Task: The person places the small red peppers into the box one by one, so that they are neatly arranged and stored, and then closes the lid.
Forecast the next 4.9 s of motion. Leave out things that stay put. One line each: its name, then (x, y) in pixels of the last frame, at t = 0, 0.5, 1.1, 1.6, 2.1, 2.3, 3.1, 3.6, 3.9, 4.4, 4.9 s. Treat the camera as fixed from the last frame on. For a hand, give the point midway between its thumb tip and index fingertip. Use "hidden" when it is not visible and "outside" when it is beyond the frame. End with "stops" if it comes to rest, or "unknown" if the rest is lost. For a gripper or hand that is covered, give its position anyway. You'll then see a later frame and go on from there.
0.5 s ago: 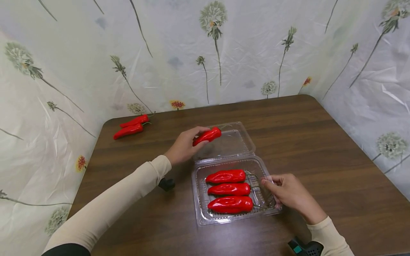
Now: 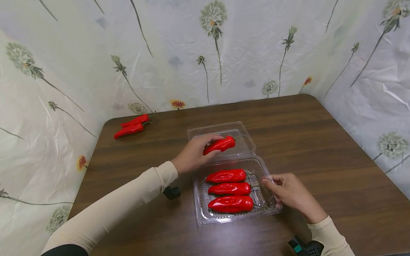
red pepper: (219, 146) (227, 154) (231, 162) (233, 167) (233, 170) (233, 170) (232, 170) (228, 170) stops
left hand: (228, 146) (236, 155) (241, 163) (242, 168) (243, 170) (243, 170) (242, 167) (229, 155) (219, 150) (195, 138) (170, 130)

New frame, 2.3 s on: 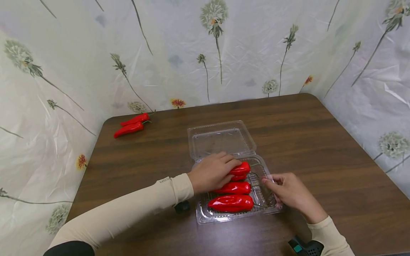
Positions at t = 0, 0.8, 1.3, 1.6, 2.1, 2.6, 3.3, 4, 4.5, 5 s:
left hand: (243, 169) (242, 167) (229, 154) (219, 150) (195, 137) (170, 129) (151, 128) (143, 128) (145, 129) (146, 130)

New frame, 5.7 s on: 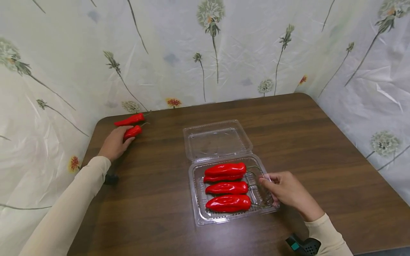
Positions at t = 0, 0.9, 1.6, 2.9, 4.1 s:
red pepper: (129, 134) (154, 135) (165, 138) (199, 156) (231, 178)
left hand: (144, 133) (168, 135) (179, 138) (211, 157) (242, 177)

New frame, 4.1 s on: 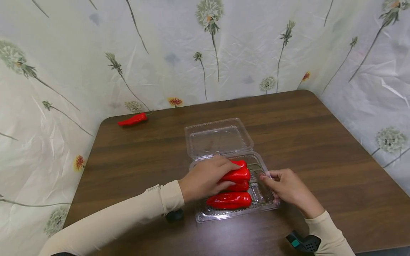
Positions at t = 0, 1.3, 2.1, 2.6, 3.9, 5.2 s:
left hand: (242, 175) (243, 177) (222, 159) (188, 134) (151, 118) (149, 120)

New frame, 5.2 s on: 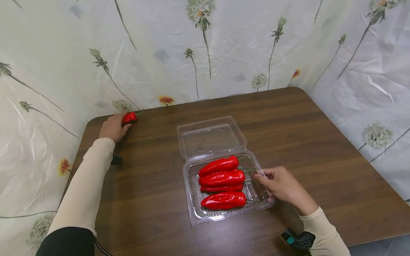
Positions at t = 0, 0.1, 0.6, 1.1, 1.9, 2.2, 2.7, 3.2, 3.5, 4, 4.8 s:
red pepper: (126, 119) (125, 119) (126, 121) (126, 122) (142, 122) (151, 123) (167, 126) (178, 131) (187, 135) (200, 146) (223, 175)
left hand: (139, 119) (140, 119) (139, 120) (139, 121) (157, 121) (164, 123) (179, 126) (190, 130) (199, 135) (211, 146) (232, 173)

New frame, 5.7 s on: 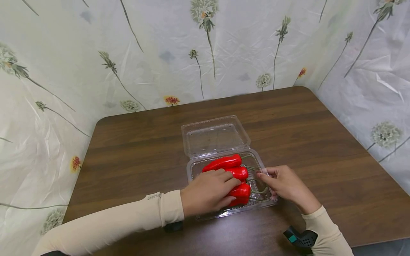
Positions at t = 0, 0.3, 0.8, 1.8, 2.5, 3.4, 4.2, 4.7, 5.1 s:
left hand: (243, 190) (244, 190) (242, 189) (203, 140) (186, 133) (195, 141) (194, 138) stops
right hand: (264, 177) (263, 177) (262, 176) (262, 177) (279, 184) (280, 198) stops

